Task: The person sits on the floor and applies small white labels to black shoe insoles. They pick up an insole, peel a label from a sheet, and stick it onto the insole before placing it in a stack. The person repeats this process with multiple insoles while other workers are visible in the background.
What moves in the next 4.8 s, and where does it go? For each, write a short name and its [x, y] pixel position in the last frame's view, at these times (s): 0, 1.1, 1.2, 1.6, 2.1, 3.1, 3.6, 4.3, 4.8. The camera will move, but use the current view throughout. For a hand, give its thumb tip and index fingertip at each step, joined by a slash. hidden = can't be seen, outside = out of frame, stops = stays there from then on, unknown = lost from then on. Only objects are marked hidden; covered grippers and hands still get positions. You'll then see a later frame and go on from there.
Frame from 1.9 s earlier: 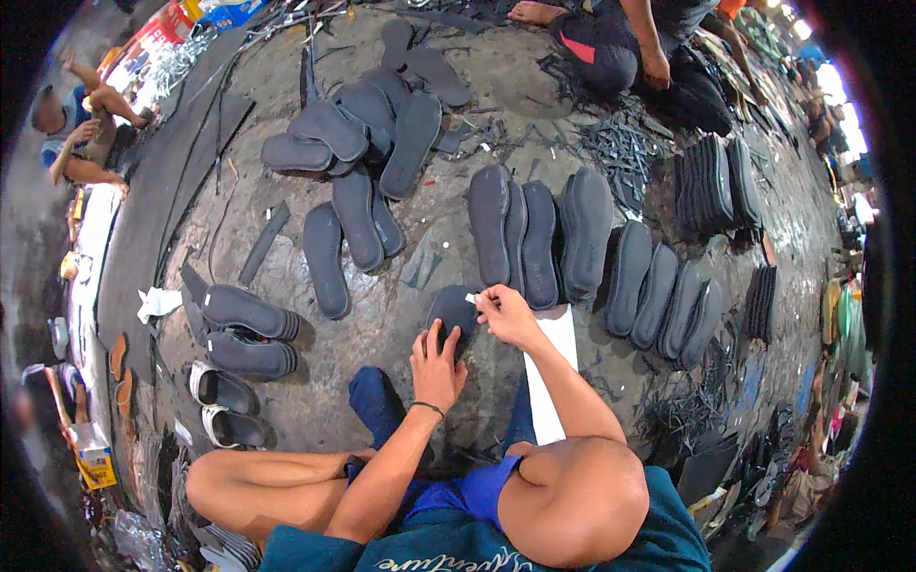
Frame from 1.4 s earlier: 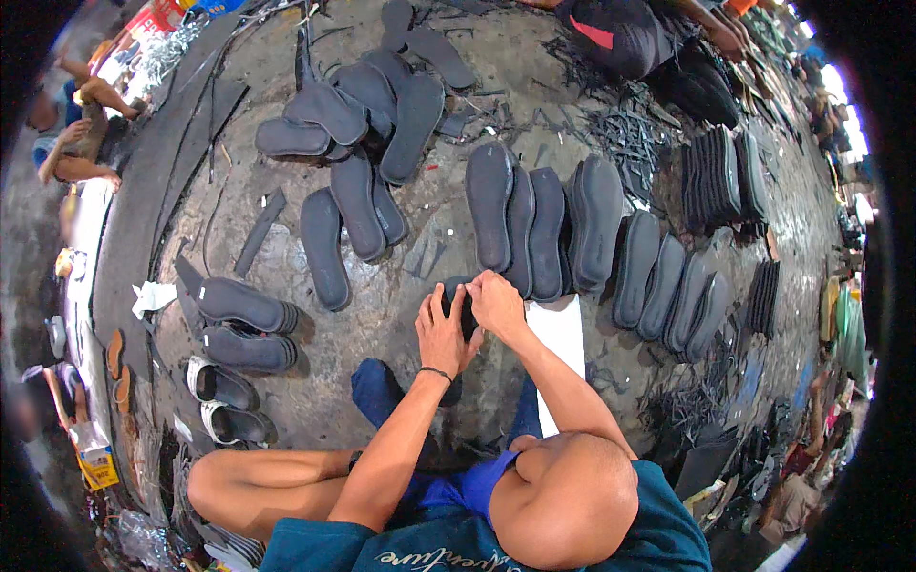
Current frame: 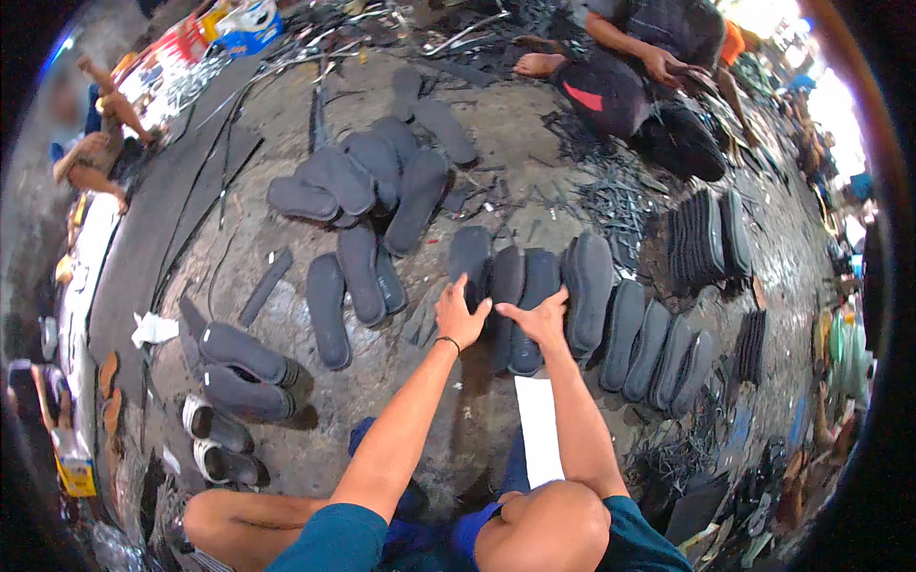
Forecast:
white label sheet: [538, 426] [538, 426] [538, 426] [538, 426] [538, 426] [521, 328] [456, 334] [422, 349] [436, 346]
stack of black insoles: [507, 297] [465, 347] [455, 347] [451, 371] [466, 385] [490, 395] stops
left hand: [484, 308]/[459, 279] [456, 351]/[450, 296] [432, 332]/[417, 279] [449, 404]/[421, 311] [454, 382]/[454, 356] [489, 344]/[470, 283] [474, 352]/[470, 333] [478, 361]/[473, 349] [480, 364]/[477, 350]
right hand: [501, 307]/[565, 286] [465, 390]/[497, 335] [472, 391]/[502, 340] [468, 408]/[490, 352] [499, 415]/[523, 377] [568, 360]/[566, 349] [529, 355]/[533, 345] [514, 361]/[520, 359] [513, 361]/[536, 339]

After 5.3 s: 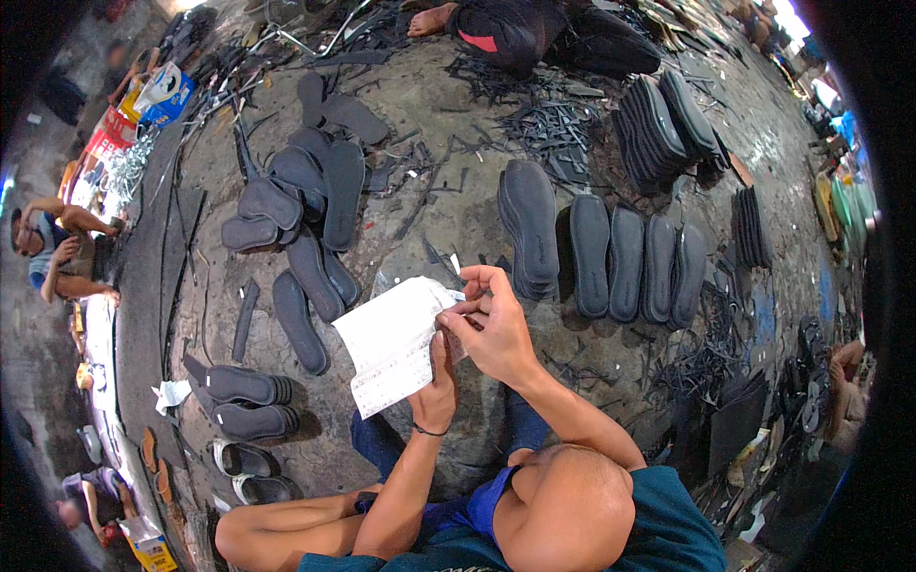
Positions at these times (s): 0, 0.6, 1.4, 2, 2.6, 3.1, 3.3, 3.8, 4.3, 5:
white label sheet: [394, 343] [380, 339] [381, 331] [394, 329] [547, 346] stops
left hand: [438, 342]/[430, 325] [429, 336]/[423, 324] [425, 334]/[413, 320] [439, 339]/[420, 318] [447, 370]/[426, 352] [470, 352]/[435, 313] [453, 350]/[419, 312] [471, 351]/[438, 310] [461, 357]/[428, 311] [464, 359]/[436, 315]
right hand: [446, 317]/[463, 275] [443, 318]/[463, 274] [445, 328]/[448, 279] [451, 327]/[441, 295] [475, 304]/[489, 267] [448, 308]/[449, 276] [464, 297]/[476, 272] [453, 303]/[463, 276] [447, 309]/[462, 297] [446, 309]/[459, 307]

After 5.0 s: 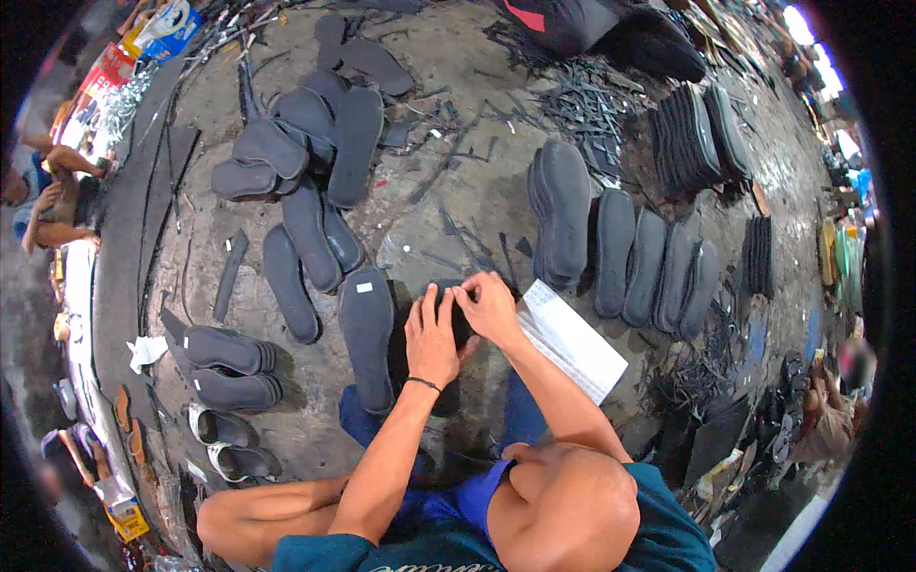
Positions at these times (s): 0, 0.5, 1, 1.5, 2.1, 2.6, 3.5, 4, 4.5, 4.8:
white label sheet: [572, 343] [555, 333] [428, 285] [435, 304] [437, 290] [500, 335] [540, 348] stops
stack of black insoles: [368, 336] [368, 336] [368, 336] [368, 336] [368, 336] [368, 336] [360, 346] [387, 329] [396, 350] [410, 379]
left hand: [472, 342]/[449, 292] [447, 340]/[402, 292] [461, 320]/[450, 299] [457, 324]/[448, 306] [457, 319]/[452, 304] [522, 378]/[516, 368] [371, 322]/[324, 300] [324, 323]/[319, 301] [350, 363]/[295, 301] [424, 415]/[367, 332]
right hand: [460, 287]/[473, 286] [566, 323]/[570, 314] [488, 307]/[491, 299] [473, 310]/[480, 308] [472, 310]/[492, 291] [488, 294]/[502, 279] [410, 329]/[434, 300] [419, 359]/[438, 283] [431, 366]/[435, 305] [423, 386]/[429, 321]

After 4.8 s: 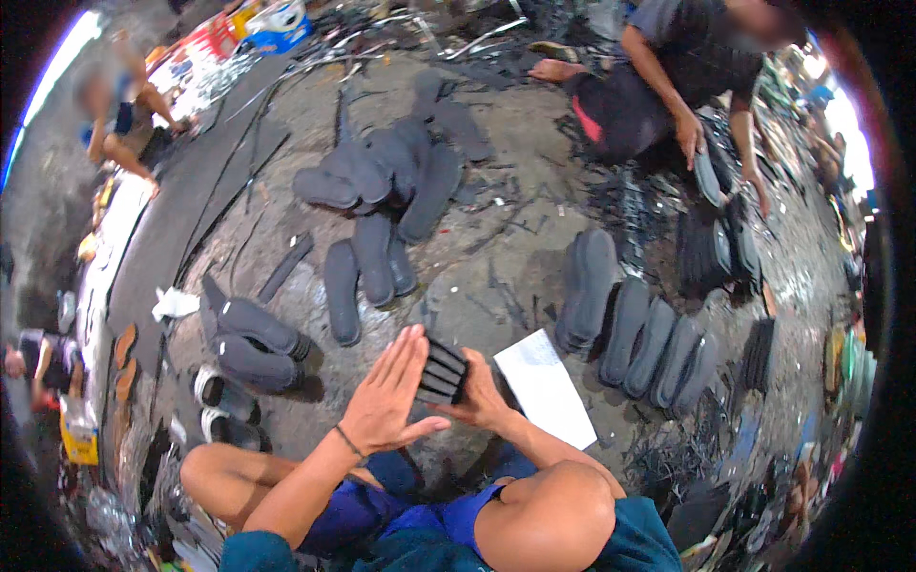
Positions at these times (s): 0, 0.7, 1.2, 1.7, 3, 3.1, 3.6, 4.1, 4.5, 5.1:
white label sheet: [545, 389] [545, 389] [545, 389] [545, 389] [545, 389] [545, 389] [545, 389] [545, 389] [535, 404] [460, 318]
stack of black insoles: [441, 372] [350, 331] [226, 345] stops
stack of black insoles: [587, 289] [587, 289] [579, 287] [468, 305] [478, 379] [482, 377] [508, 374] stops
left hand: [437, 415]/[409, 334] [343, 334]/[338, 305] [223, 325]/[227, 329] [288, 290]/[271, 247] [471, 383]/[437, 350] [473, 382]/[439, 347] [498, 382]/[481, 334] [443, 343]/[423, 304] [466, 367]/[451, 332] [489, 351]/[480, 332]
right hand: [430, 407]/[451, 350] [495, 325]/[517, 293] [594, 283]/[595, 288] [481, 345]/[526, 287] [521, 348]/[514, 357] [517, 346]/[513, 354] [503, 339]/[516, 335] [508, 382]/[520, 358] [546, 390]/[563, 378] [525, 331]/[536, 324]

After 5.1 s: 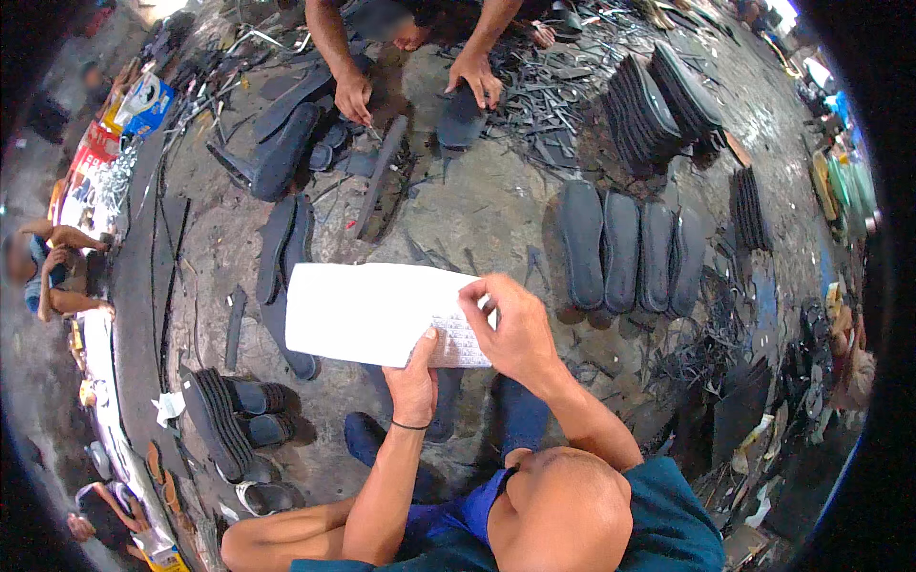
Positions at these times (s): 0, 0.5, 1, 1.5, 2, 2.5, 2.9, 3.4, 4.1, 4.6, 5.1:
white label sheet: [389, 315] [392, 330] [391, 327] [405, 333] [390, 345] [394, 343] [410, 331] [437, 349] [549, 367] stops
stack of black insoles: [445, 400] [445, 400] [445, 400] [445, 400] [445, 400] [445, 400] [445, 400] [445, 400] [445, 400] [445, 400] [371, 365]
left hand: [438, 333]/[423, 315] [436, 345]/[421, 327] [427, 340]/[414, 325] [419, 343]/[420, 327] [438, 342]/[428, 330] [436, 339]/[425, 328] [433, 341]/[421, 329] [503, 382]/[488, 358] [472, 360]/[433, 313] [450, 357]/[408, 312] [423, 352]/[378, 313]
right hand: [460, 302]/[471, 288] [447, 327]/[452, 327] [448, 332]/[458, 316] [460, 322]/[480, 292] [453, 329]/[472, 292] [450, 329]/[461, 292] [451, 332]/[463, 292] [476, 320]/[499, 277] [450, 307]/[464, 280] [456, 309]/[469, 291] [466, 304]/[478, 292]

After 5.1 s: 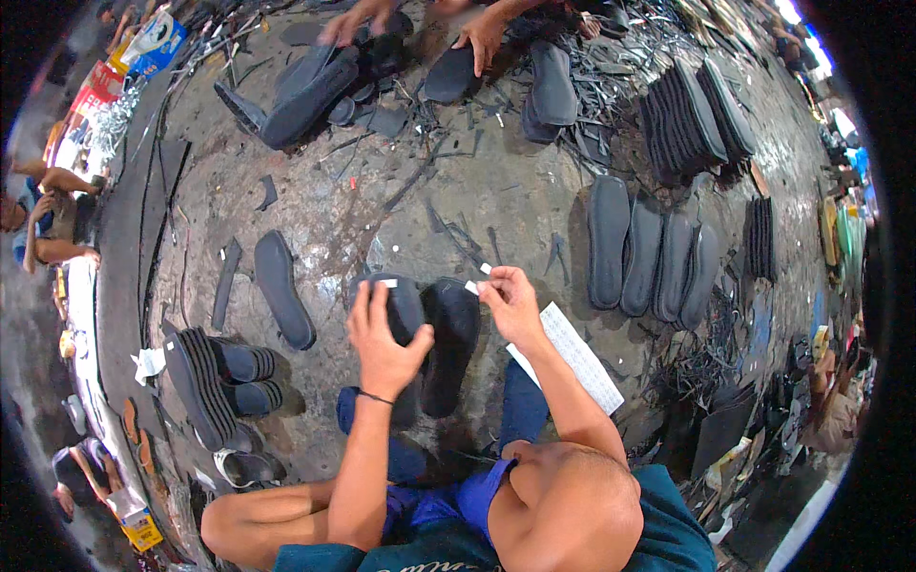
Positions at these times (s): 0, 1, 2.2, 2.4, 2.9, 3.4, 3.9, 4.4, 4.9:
stack of black insoles: [389, 346] [371, 340] [381, 315] [395, 351] [370, 348] [392, 270] [353, 280] [223, 370] [228, 375]
left hand: [432, 331]/[390, 285] [459, 344]/[434, 288] [347, 349]/[283, 290] [394, 377]/[332, 299] [354, 368]/[298, 318] [388, 365]/[380, 334] [343, 363]/[357, 342] [223, 424]/[236, 404] [233, 428]/[243, 409]
right hand: [481, 285]/[493, 274] [459, 289]/[466, 293] [417, 360]/[427, 289] [424, 367]/[419, 299] [417, 376]/[413, 309] [387, 313]/[405, 288] [407, 305]/[403, 302] [450, 310]/[450, 286] [492, 340]/[497, 319]

